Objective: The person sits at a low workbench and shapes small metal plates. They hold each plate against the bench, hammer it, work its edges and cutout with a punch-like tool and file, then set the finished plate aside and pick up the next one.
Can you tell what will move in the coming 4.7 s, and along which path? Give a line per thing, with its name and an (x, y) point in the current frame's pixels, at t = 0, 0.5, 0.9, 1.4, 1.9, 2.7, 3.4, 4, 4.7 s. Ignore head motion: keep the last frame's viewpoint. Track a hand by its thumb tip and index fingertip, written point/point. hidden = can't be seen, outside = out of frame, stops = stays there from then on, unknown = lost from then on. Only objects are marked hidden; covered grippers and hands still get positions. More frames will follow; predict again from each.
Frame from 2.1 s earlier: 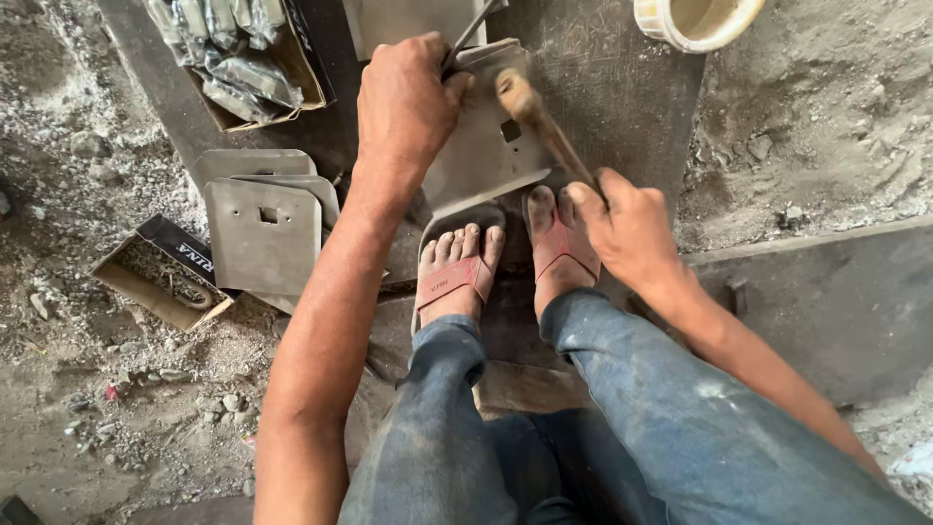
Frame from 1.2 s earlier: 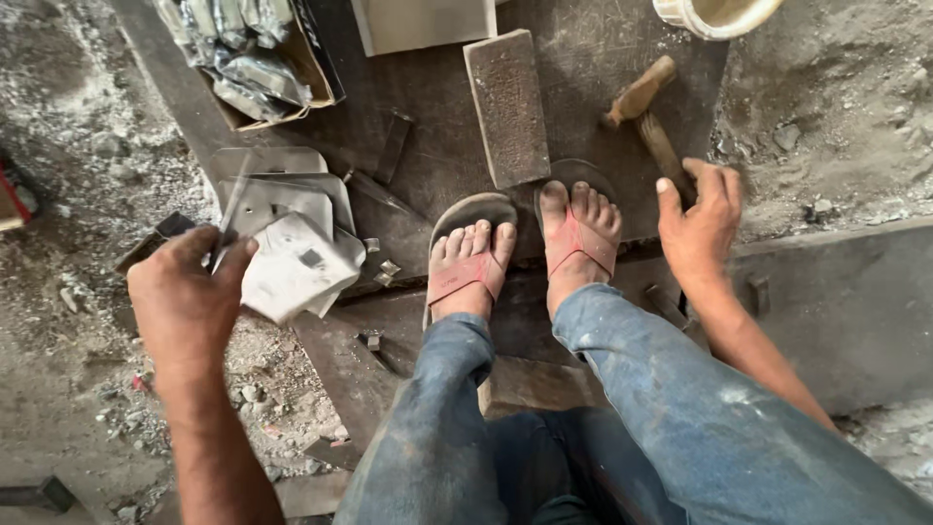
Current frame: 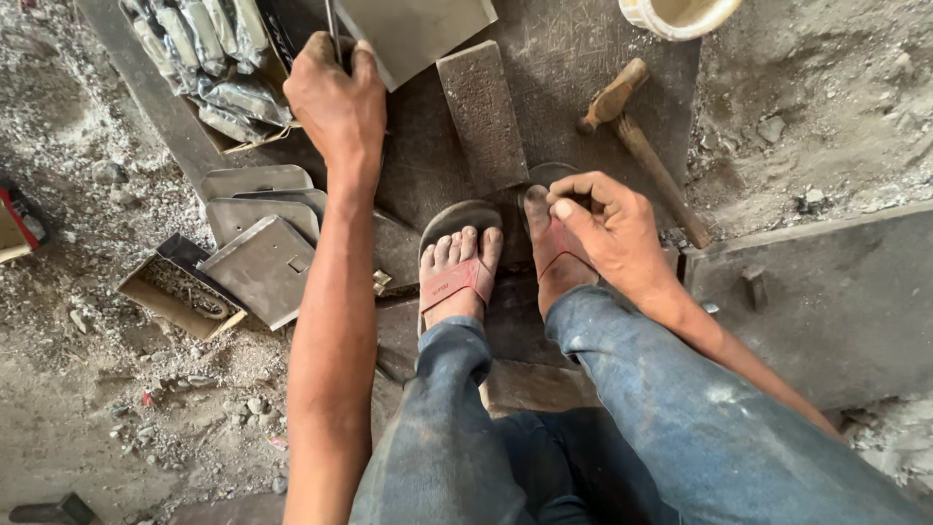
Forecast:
wooden-handled hammer: (636, 141) (636, 141) (636, 141) (636, 141) (636, 141) (665, 112) (588, 151) (626, 148) (628, 153)
metal plate with stamped square: (415, 26) (394, 86) (475, 109) (476, 108) (495, 123) stops
thin metal file: (332, 26) (365, 86) (389, 130) (413, 241) stops
steel punch: (377, 155) (377, 155) (377, 155) (377, 155) (339, 124) (473, 79) (466, 73) (455, 61) (459, 54)
left hand: (358, 41)/(347, 58) (377, 157)/(378, 156) (409, 173)/(404, 175) (393, 191)/(362, 175) (376, 140)/(368, 125) (481, 96)/(472, 54) (481, 101)/(484, 65) (475, 81)/(462, 59) (474, 76)/(462, 45)
right hand: (560, 205)/(556, 190) (600, 149)/(591, 139) (547, 133)/(550, 133) (535, 142)/(555, 162) (611, 152)/(627, 139) (653, 180)/(644, 183) (601, 190)/(611, 178) (627, 182)/(638, 192) (618, 185)/(630, 197)

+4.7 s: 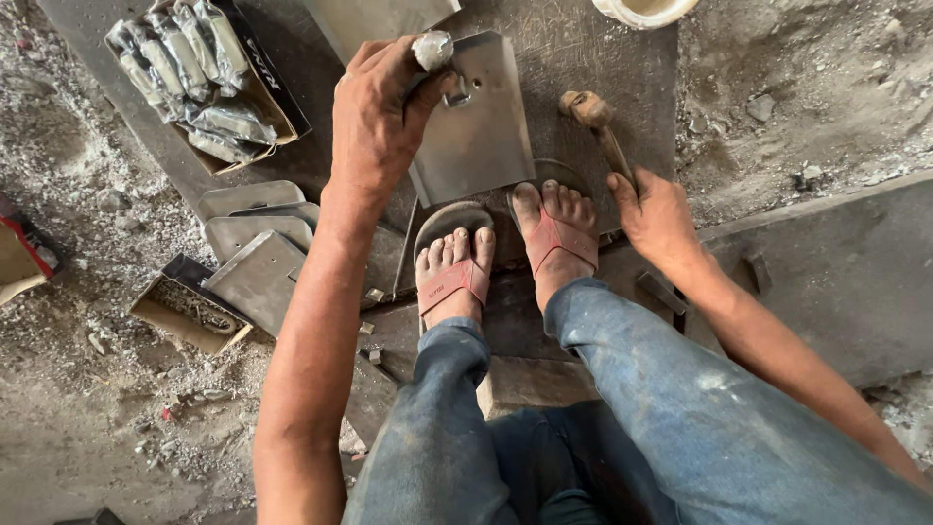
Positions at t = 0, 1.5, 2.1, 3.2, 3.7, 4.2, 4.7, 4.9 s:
wooden-handled hammer: (609, 144) (829, 23) (549, 77) (545, 93) (596, 133) (621, 125) stops
steel punch: (434, 60) (456, 59) (447, 60) (436, 61) (438, 47) (398, 59) (426, 106) (431, 104)
left hand: (452, 80)/(437, 51) (461, 80)/(449, 45) (461, 81)/(443, 54) (452, 76)/(439, 59) (451, 63)/(438, 42) (429, 68)/(409, 44) (444, 116)/(412, 90) (449, 116)/(419, 88)
right hand: (611, 175)/(624, 186) (644, 102)/(640, 124) (572, 134)/(600, 147) (577, 135)/(600, 152) (604, 168)/(626, 183) (532, 154)/(542, 150) (506, 165)/(520, 174) (506, 167)/(515, 171)

